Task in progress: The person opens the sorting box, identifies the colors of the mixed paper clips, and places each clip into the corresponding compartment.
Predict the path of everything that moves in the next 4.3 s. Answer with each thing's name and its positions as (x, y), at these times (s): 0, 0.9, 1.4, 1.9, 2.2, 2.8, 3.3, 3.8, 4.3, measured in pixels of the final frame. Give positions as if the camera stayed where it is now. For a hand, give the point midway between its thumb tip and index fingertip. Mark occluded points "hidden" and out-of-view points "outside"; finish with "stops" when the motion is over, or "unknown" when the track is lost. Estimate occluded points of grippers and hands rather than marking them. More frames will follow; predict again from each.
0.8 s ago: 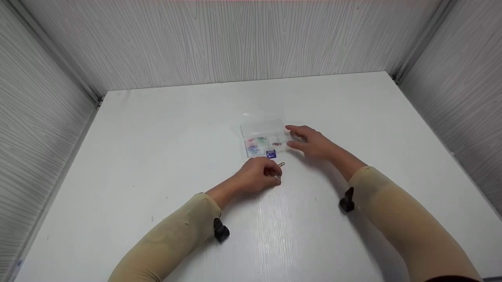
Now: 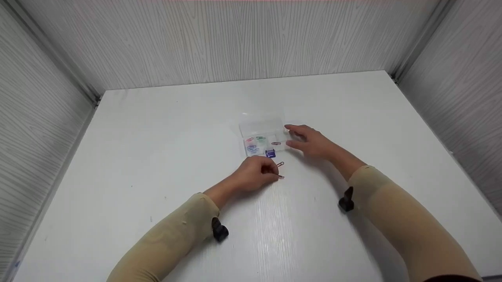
red paper clip: (280, 177) (279, 169) (275, 150) (276, 138) (277, 136) hidden hidden hidden hidden
left hand: (274, 173) (273, 166) (270, 147) (271, 135) (272, 132) (271, 133) (274, 154) (274, 163) (275, 163)

